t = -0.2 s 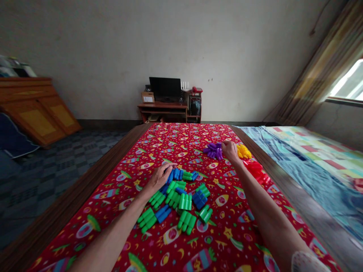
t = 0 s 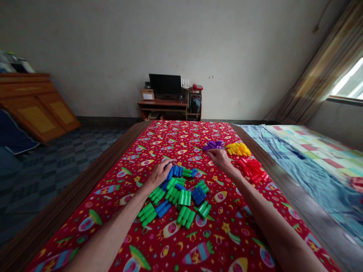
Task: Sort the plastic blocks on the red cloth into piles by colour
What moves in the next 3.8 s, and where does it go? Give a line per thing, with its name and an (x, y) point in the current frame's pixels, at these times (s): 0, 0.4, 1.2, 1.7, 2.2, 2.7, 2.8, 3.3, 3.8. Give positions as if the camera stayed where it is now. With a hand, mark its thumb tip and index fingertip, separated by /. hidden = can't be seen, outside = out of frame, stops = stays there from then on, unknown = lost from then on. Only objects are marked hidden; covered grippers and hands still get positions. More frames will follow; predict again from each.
blue plastic block: (178, 172) (179, 172) (181, 167) (214, 164) (220, 165) hidden hidden hidden hidden
blue plastic block: (170, 174) (169, 171) (167, 167) (173, 172) (185, 170) (203, 156) (209, 161) (218, 163) hidden
blue plastic block: hidden hidden hidden hidden hidden (184, 168) (183, 169) (189, 169) (215, 169)
left hand: (173, 164)/(177, 161) (177, 172)/(181, 165) (178, 168)/(179, 157) (180, 175)/(183, 165) (184, 168)/(183, 156) (188, 172)/(187, 164) (186, 172)/(185, 165) (190, 174)/(189, 163) (183, 187)/(184, 184)
right hand: (208, 154)/(205, 154) (191, 177)/(186, 171) (195, 167)/(194, 159) (213, 160)/(214, 164) (192, 168)/(188, 160) (205, 159)/(201, 157) (212, 161)/(208, 160) (193, 172)/(193, 174) (212, 159)/(213, 162)

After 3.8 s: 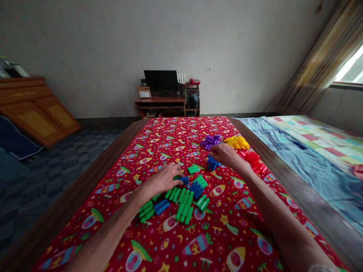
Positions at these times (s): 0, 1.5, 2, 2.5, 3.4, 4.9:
blue plastic block: (196, 190) (192, 159) hidden hidden hidden hidden
blue plastic block: hidden hidden (169, 172) (184, 164) hidden hidden
blue plastic block: hidden hidden (164, 183) (168, 176) (175, 164) hidden
left hand: (182, 182)/(182, 180) (183, 159)/(185, 157) (167, 175)/(172, 168) (181, 168)/(183, 157) (172, 166)/(172, 160) (166, 172)/(167, 169)
right hand: (209, 154)/(211, 157) (194, 162)/(196, 164) (220, 146)/(226, 151) (189, 166)/(188, 167) (190, 167)/(187, 160) (157, 222)/(153, 216)

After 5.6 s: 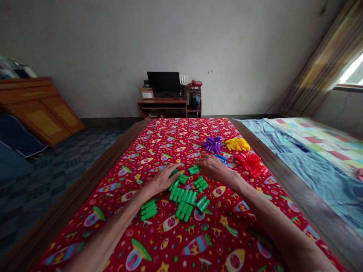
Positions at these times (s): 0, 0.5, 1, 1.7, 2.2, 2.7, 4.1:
bunch of green blocks: (183, 195) (184, 204) (169, 217) (252, 212) stops
left hand: (180, 174)/(182, 166) (193, 176)/(198, 171) (171, 186)/(177, 176) (168, 185)/(175, 181) (167, 185)/(175, 180) stops
right hand: (201, 168)/(199, 170) (195, 209)/(195, 186) (193, 193)/(187, 185) (188, 197)/(179, 189) (229, 189)/(228, 190) (183, 183)/(180, 185) (226, 188)/(228, 190)

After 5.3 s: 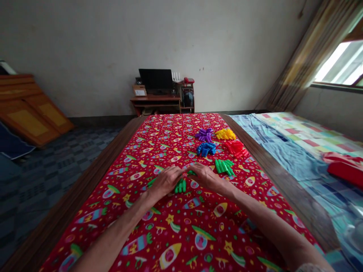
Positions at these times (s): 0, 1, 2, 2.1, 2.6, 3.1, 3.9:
green plastic block: hidden (170, 177) (163, 183) (164, 183) (187, 176) (187, 177) (221, 163)
green plastic block: (154, 187) (154, 187) (154, 187) (154, 187) (154, 187) (154, 187) (177, 174)
left hand: (183, 177)/(188, 171) (173, 170)/(177, 167) (159, 188)/(165, 175) (161, 188)/(167, 178) (190, 181)/(190, 169) (184, 180)/(186, 172) (181, 177)/(177, 178)
right hand: (188, 177)/(186, 176) (207, 178)/(201, 172) (223, 157)/(223, 162) (223, 155)/(225, 163) (191, 186)/(182, 174) (191, 183)/(189, 178) (225, 168)/(217, 163)

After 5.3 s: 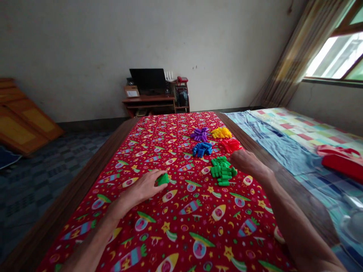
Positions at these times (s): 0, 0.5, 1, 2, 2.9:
green plastic block: (163, 179) (198, 172) hidden hidden hidden
left hand: (166, 185)/(167, 176) (183, 179)/(183, 176) (176, 177)/(178, 178) (150, 169)/(152, 169) (149, 169)/(152, 169)
right hand: (229, 160)/(232, 166) (197, 174)/(195, 176) unknown

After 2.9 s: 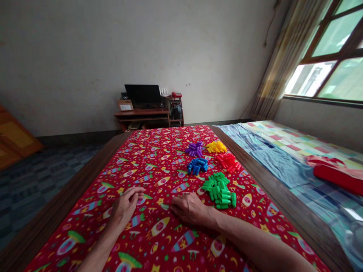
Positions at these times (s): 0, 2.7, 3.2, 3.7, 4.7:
bunch of purple blocks: (195, 149) (186, 151) (172, 160) (168, 166) (155, 197)
bunch of yellow blocks: (216, 147) (201, 150) (189, 163) (186, 168) (161, 195)
bunch of red blocks: (228, 162) (228, 162) (213, 164) (208, 168) (178, 182)
bunch of blue blocks: (198, 166) (198, 166) (193, 177) (195, 180) (186, 200)
bunch of green blocks: (219, 190) (219, 190) (219, 190) (219, 190) (214, 203)
left hand: (139, 192)/(142, 192) (140, 192)/(142, 193) (139, 192)/(143, 193) (139, 192)/(144, 193) (158, 170)/(162, 166)
right hand: (172, 208)/(176, 209) (211, 132)/(203, 138) (184, 141)/(180, 148) (168, 150)/(167, 156) (165, 165)/(159, 168)

